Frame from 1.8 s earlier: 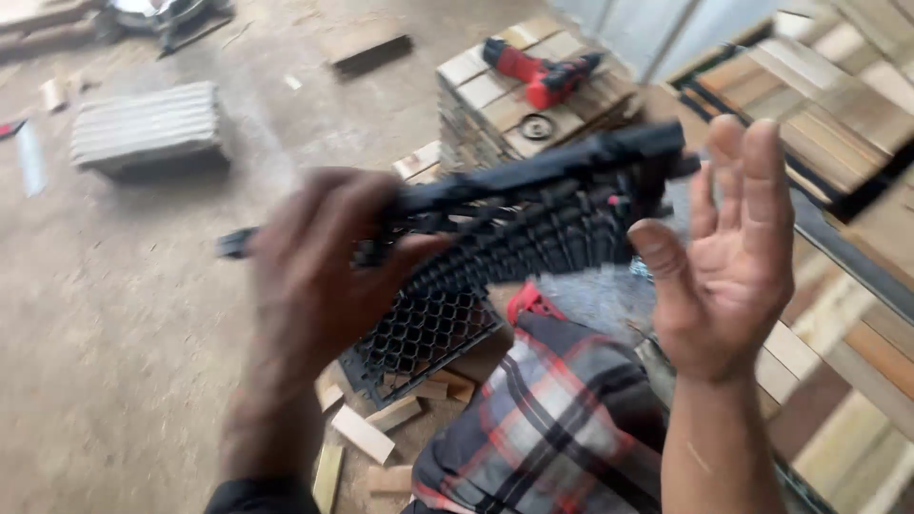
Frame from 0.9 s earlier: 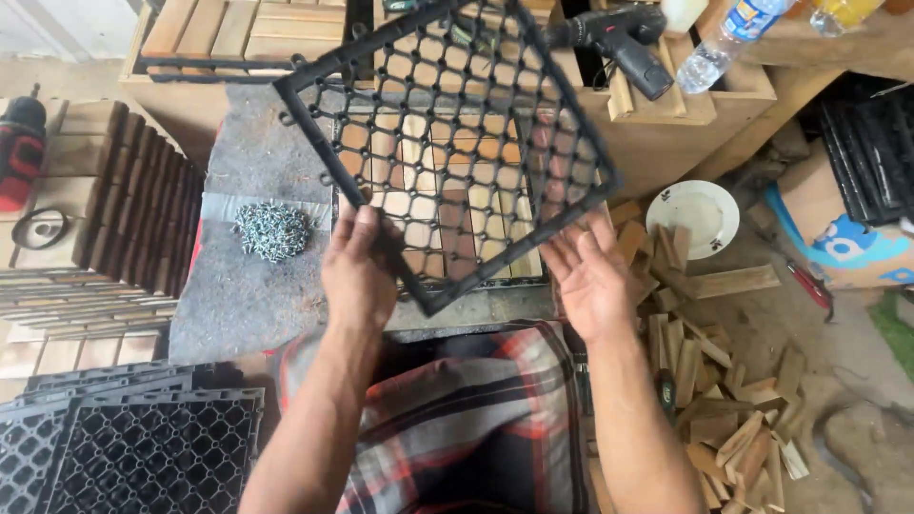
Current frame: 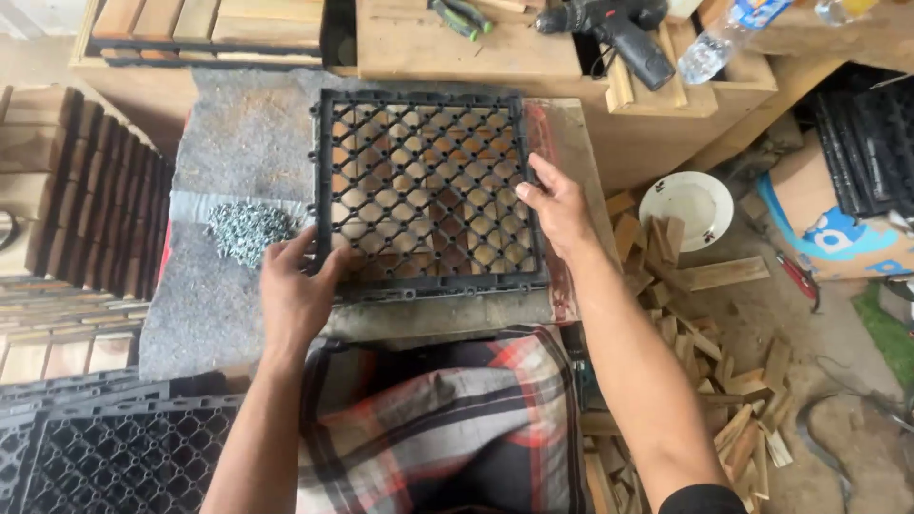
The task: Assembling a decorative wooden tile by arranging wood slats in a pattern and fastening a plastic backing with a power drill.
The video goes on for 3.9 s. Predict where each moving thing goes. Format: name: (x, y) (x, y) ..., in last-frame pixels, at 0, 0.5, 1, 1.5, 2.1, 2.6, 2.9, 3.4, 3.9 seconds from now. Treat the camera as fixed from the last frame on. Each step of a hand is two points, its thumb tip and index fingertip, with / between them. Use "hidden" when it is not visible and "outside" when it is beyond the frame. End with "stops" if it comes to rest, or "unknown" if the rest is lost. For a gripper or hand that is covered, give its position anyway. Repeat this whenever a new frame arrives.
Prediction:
black plastic lattice backing: (426, 190) (421, 192) (424, 185) (418, 178) (419, 178) (420, 180) (419, 175) stops
left hand: (352, 251)/(317, 228) (325, 247)/(320, 236) (320, 247)/(311, 227) (319, 234)/(327, 220) (428, 223)/(398, 179) (431, 227)/(402, 180) (432, 225)/(403, 178) (381, 222)/(362, 182) (327, 230)/(318, 215)
right hand: (520, 187)/(537, 153) (508, 188)/(515, 167) (511, 198)/(510, 176) (478, 208)/(492, 183) (484, 208)/(491, 182) (486, 212)/(493, 183) (495, 213)/(509, 175) (517, 263)/(491, 227) (521, 261)/(487, 221)

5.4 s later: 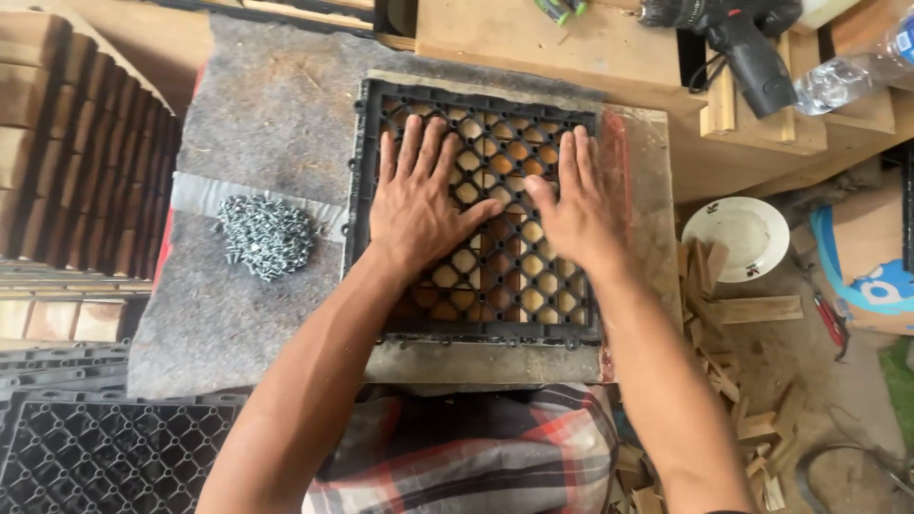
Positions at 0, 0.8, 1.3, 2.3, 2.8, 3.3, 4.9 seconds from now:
left hand: (507, 211)/(454, 139) (482, 134)/(444, 115) (473, 95)/(453, 93) (473, 91)/(457, 88) (529, 234)/(490, 160) (478, 281)/(439, 207) (258, 247)/(238, 227)
right hand: (533, 183)/(570, 137) (548, 116)/(550, 107) (548, 112)/(550, 103) (534, 217)/(545, 171) (531, 216)/(553, 170) (500, 250)/(515, 197) (681, 453)/(670, 435)

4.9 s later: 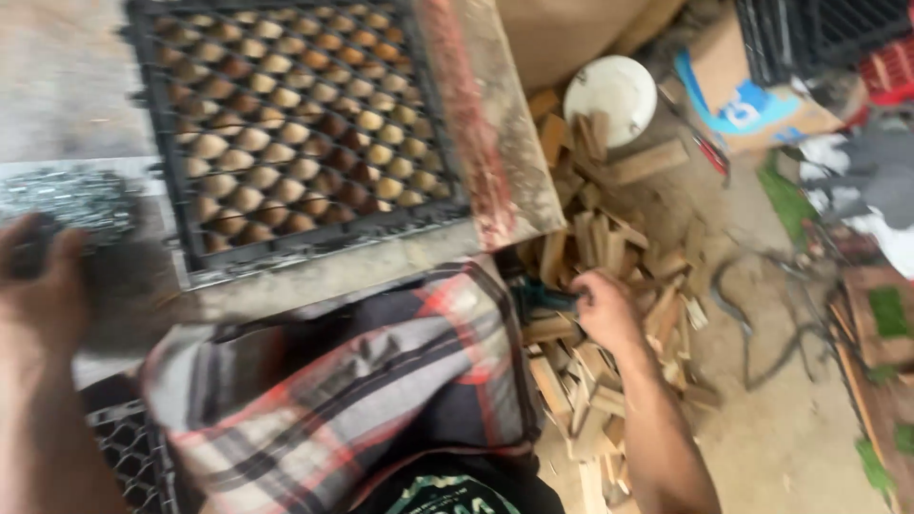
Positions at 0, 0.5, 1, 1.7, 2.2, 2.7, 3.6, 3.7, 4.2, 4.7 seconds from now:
teal cordless drill: (540, 297) (519, 290) (620, 281) (547, 246) (573, 261) (395, 141) (303, 149) (295, 147) (176, 125) (225, 152)
small silver screw: hidden hidden hidden (303, 205) (324, 241) (226, 221) (194, 245) (196, 244) hidden hidden
right hand: (587, 298)/(575, 286) (532, 277)/(535, 260) (608, 285)/(609, 279) (595, 310)/(597, 316) (606, 232)/(607, 239) (399, 214)/(371, 137) (321, 212)/(293, 162) (325, 207)/(288, 145) (232, 182)/(179, 171) (278, 187)/(250, 146)

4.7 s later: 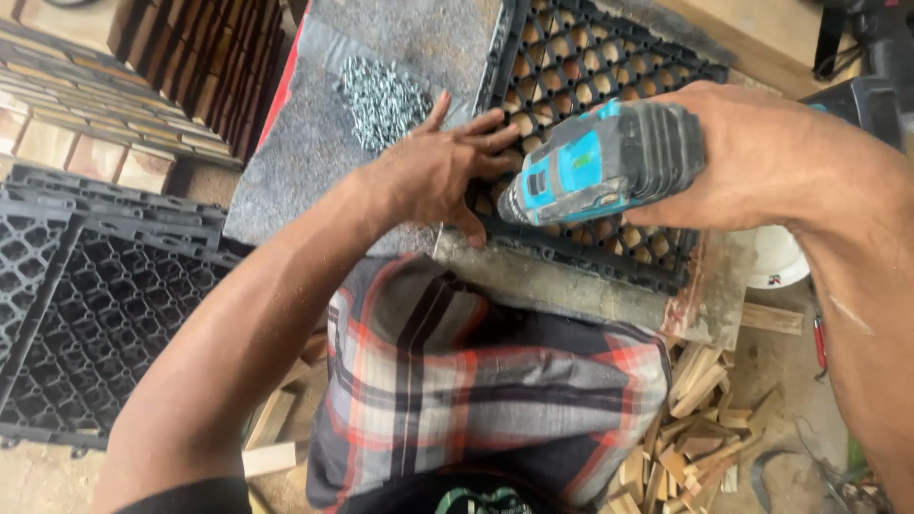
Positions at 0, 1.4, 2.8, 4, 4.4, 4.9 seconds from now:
teal cordless drill: (600, 164) (786, 333) (796, 265) (688, 195) (687, 196) (869, 314)
small silver screw: hidden (591, 208) (601, 233) hidden hidden hidden
left hand: (482, 248)/(523, 159) (564, 176)/(562, 146) (585, 241)/(602, 162) (553, 262)/(583, 182) (561, 253)/(592, 178) (421, 125)/(410, 122)
right hand: (630, 219)/(619, 170) (718, 349)/(738, 314) (751, 316)/(764, 286) (708, 254)/(688, 229) (717, 266)/(701, 227) (791, 347)/(807, 316)

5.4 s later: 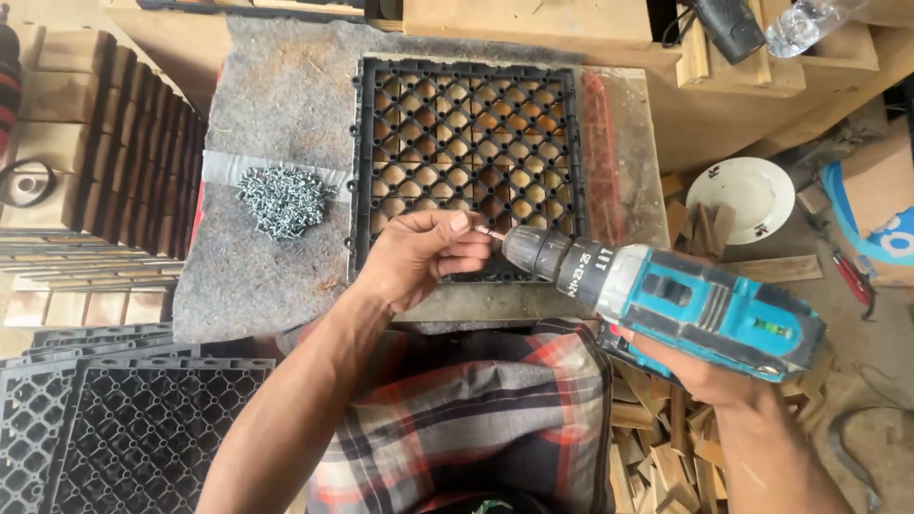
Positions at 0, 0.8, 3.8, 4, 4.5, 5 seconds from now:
teal cordless drill: (688, 306) (810, 317) (784, 284) (762, 251) (749, 201) (727, 173)
small silver screw: (478, 227) (571, 213) (600, 225) (593, 232) (591, 207) (578, 198)
left hand: (465, 223)/(479, 224) (550, 177)/(581, 230) (572, 277)/(564, 201) (565, 280)/(561, 194) (553, 272)/(559, 159) (552, 271)/(557, 155)
right hand: (626, 327)/(639, 282) (721, 325)/(741, 329) (740, 320)/(763, 299) (721, 291)/(734, 250) (703, 247)/(709, 197) (689, 218)/(698, 195)

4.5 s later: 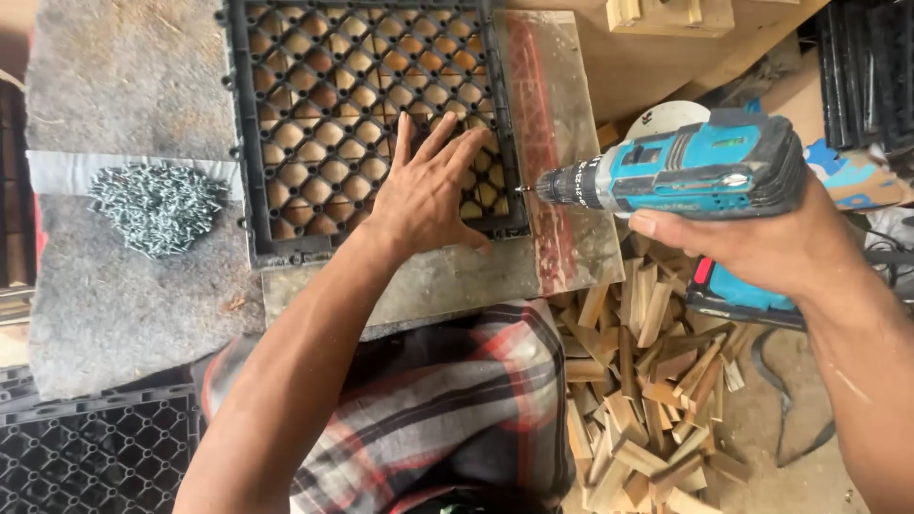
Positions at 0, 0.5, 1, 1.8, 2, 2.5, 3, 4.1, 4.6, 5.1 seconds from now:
teal cordless drill: (685, 171) (661, 139) (618, 123) (585, 114) (667, 128) (694, 177) (673, 219) (637, 284) (620, 154) (553, 157)
small silver screw: (520, 188) (506, 177) (491, 187) hidden hidden hidden hidden hidden hidden hidden
small silver screw: hidden hidden hidden hidden hidden (132, 207) hidden (439, 198) hidden hidden
left hand: (490, 255)/(482, 129) (489, 254)/(480, 123) (490, 254)/(481, 126) (492, 253)/(476, 122) (409, 186)/(374, 110) (162, 195)/(148, 187) (160, 173)/(149, 164) (424, 186)/(437, 198) (449, 233)/(405, 156) (450, 235)/(406, 157)
right hand: (642, 227)/(644, 168) (625, 194)/(632, 166) (588, 188)/(581, 152) (570, 197)/(559, 155) (626, 196)/(638, 127) (633, 219)/(658, 183) (632, 258)/(657, 230) (650, 305)/(610, 221) (590, 217)/(590, 174) (534, 221)/(527, 168)

